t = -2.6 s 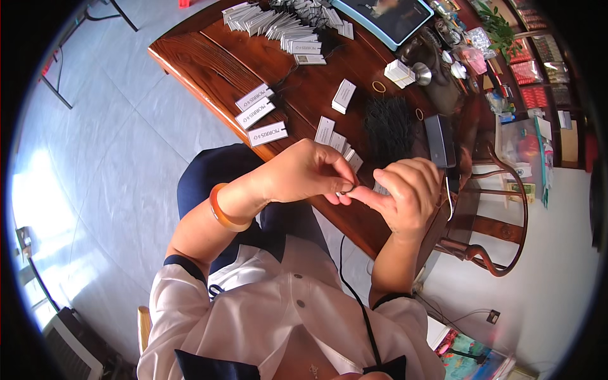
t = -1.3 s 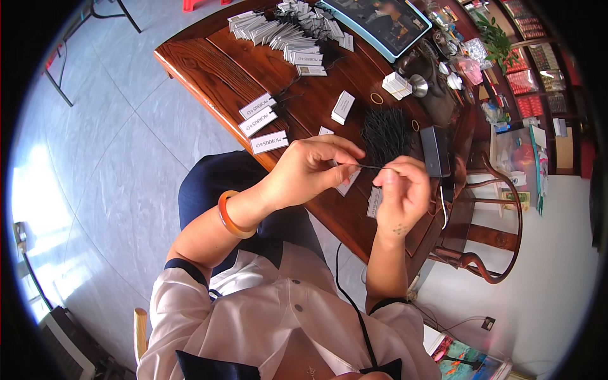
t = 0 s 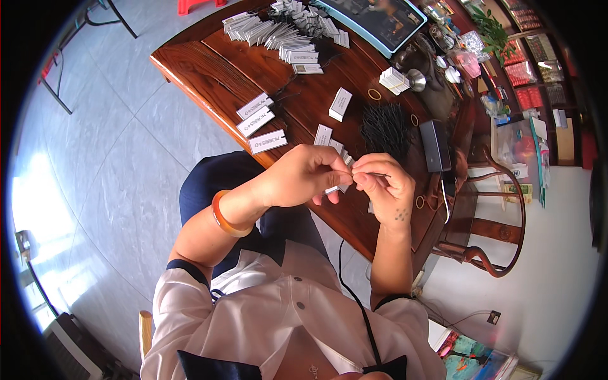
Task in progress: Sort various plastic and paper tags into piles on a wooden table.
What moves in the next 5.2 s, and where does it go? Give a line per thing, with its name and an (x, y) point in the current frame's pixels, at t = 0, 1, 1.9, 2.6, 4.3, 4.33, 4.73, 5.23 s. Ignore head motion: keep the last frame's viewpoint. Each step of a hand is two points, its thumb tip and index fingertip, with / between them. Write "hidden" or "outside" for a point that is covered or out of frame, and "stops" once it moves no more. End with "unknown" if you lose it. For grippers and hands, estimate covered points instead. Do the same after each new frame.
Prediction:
white hang tag with black string: (337, 185) (294, 139) hidden hidden (285, 149) stops
white paper tag set: (335, 146) (335, 146) (336, 156) (322, 138) (337, 150) (338, 152) (345, 158) (343, 171)
thin black string: hidden hidden hidden (410, 149) hidden hidden hidden (361, 185)
left hand: (345, 176)/(344, 183) (305, 134)/(309, 116) (329, 150)/(335, 154) (331, 148)/(329, 134) (333, 153)/(338, 156) (335, 156)/(340, 159) (344, 163)/(349, 161) (344, 170)/(340, 156)
right hand: (355, 175)/(358, 168) (342, 193)/(359, 154) (359, 165)/(379, 139) (405, 145)/(410, 146) (390, 195)/(400, 180) (386, 203)/(396, 182) (379, 217)/(392, 182) (338, 196)/(362, 160)

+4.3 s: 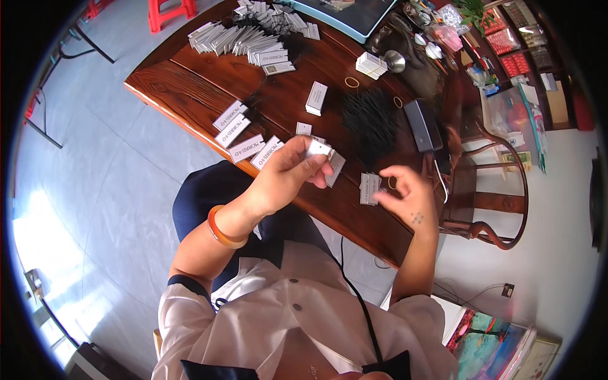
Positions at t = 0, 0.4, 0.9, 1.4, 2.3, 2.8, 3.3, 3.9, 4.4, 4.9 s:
white paper tag set: (318, 150) (325, 154) (329, 167) (329, 165) (329, 159) (326, 156) (319, 153) (324, 151) stops
thin black string: hidden hidden (348, 179) hidden hidden (341, 177) (338, 162) (333, 158) (329, 157) (328, 154)
left hand: (318, 153)/(324, 155) (329, 159)/(334, 157) (331, 166)/(325, 152) (336, 173)/(336, 155) (331, 160)/(342, 169) (326, 155)/(340, 163) (330, 159)/(332, 159) (326, 156)/(331, 160) (325, 163)/(329, 153) (315, 162)/(321, 136)
right hand: (379, 193)/(387, 171) (374, 208)/(384, 171) (328, 193)/(345, 154) (341, 169)/(344, 160) (325, 185)/(328, 142) (320, 189)/(334, 138) (330, 175)/(338, 148) (337, 158)/(340, 156) (329, 157)/(334, 157) (325, 156)/(332, 152)

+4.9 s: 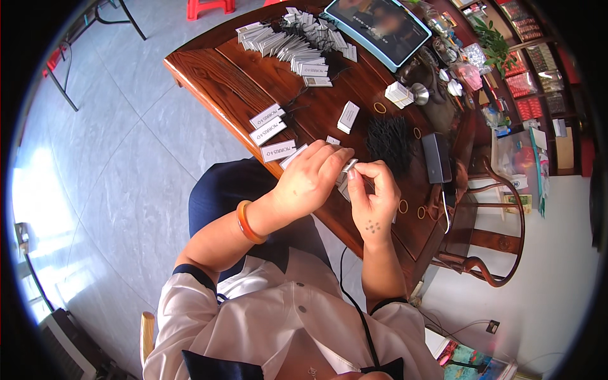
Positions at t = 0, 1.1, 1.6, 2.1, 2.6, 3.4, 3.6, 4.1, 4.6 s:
white paper tag set: (348, 168) (356, 181) (345, 175) (345, 176) (345, 178) (348, 179) (350, 181) (350, 182) (348, 190)
thin black string: (352, 169) (362, 174) (364, 173) (366, 173) (355, 178) (378, 176) (378, 175) (367, 179) (379, 192)
left hand: (338, 174)/(349, 151) (348, 191)/(359, 185) (344, 182)/(350, 175) (346, 175)/(350, 175) (347, 176)/(349, 180) (355, 186)/(355, 178) (353, 192)/(351, 185) (351, 195)/(348, 187) (344, 184)/(347, 166)
right hand: (350, 170)/(356, 168) (368, 169)/(369, 164) (351, 183)/(352, 177) (366, 177)/(376, 162) (358, 179)/(366, 164) (415, 164)/(390, 156) (404, 165)/(378, 157) (373, 177)/(374, 176) (348, 180)/(350, 171)

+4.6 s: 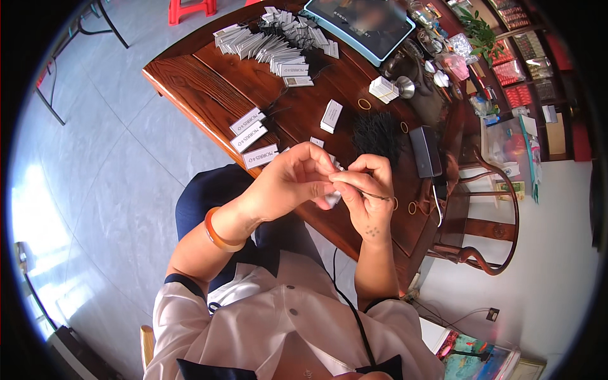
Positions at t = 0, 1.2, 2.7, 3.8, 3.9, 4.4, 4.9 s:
white printed hang tag: (246, 121) (246, 121) (246, 121) (245, 121) (245, 121) (229, 100) (216, 83)
thin black string: (366, 194) (343, 191) (354, 174) hidden hidden hidden hidden
left hand: (330, 187)/(332, 169) (329, 190)/(337, 186) (335, 186)/(345, 180) (288, 139)/(288, 112) (295, 154)/(294, 122) (240, 113)/(242, 87) (314, 130)/(310, 102)
right hand: (333, 183)/(335, 174) (330, 202)/(350, 187) (365, 171)/(366, 165) (358, 166)/(363, 154) (360, 166)/(366, 155) (355, 170)/(361, 161) (336, 201)/(351, 171)

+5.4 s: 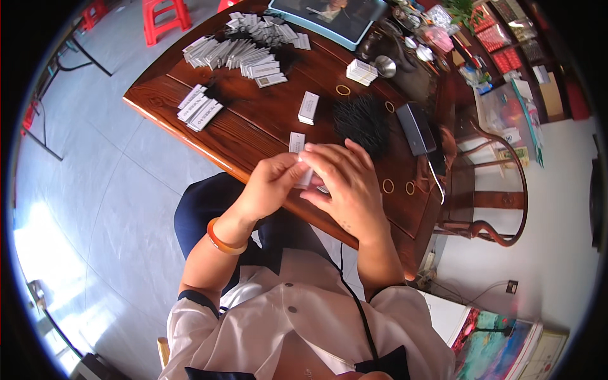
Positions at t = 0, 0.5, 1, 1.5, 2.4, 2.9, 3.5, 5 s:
white paper tag set: (304, 174) (303, 170) (299, 164) (303, 173) (296, 174) (299, 170) (276, 152) (275, 161)
left hand: (307, 164)/(315, 161) (304, 163)/(311, 162) (302, 164)/(307, 164) (309, 177)/(300, 166) (307, 169)/(320, 166) (307, 167)/(320, 172) (283, 152)/(294, 158) (300, 167)/(288, 154)
right hand: (314, 189)/(317, 151) (365, 213)/(370, 178) (365, 208)/(372, 174) (318, 186)/(324, 165) (310, 187)/(299, 152) (311, 187)/(302, 152) (343, 169)/(358, 131) (306, 180)/(306, 156)

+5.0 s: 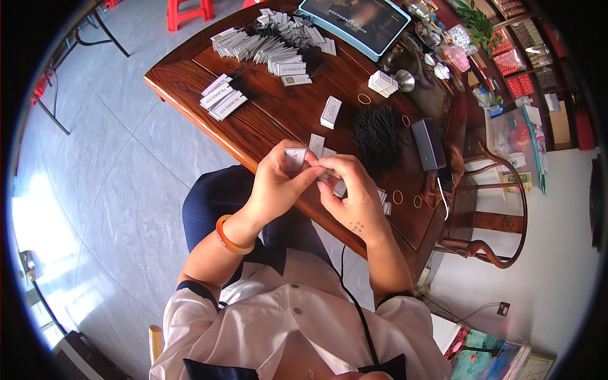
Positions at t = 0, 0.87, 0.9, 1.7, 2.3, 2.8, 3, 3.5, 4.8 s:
white paper tag set: (295, 160) (320, 163) (322, 163) (324, 167) (323, 168) (329, 181) stops
thin black string: (324, 174) (332, 170) (332, 170) (333, 175) (325, 184) (340, 180) (344, 182) (346, 181) (334, 179)
left hand: (317, 169)/(308, 155) (319, 166)/(322, 169) (320, 168)/(323, 169) (313, 167)/(319, 156) (319, 175)/(322, 168) (331, 187)/(330, 184) (328, 183)/(327, 177) stops
right hand: (322, 182)/(326, 159) (331, 173)/(336, 169) (332, 172)/(338, 171) (327, 175)/(334, 172) (338, 172)/(339, 167) (345, 176)/(343, 167) (342, 179)/(346, 167) (344, 183)/(351, 169) (336, 180)/(345, 172)

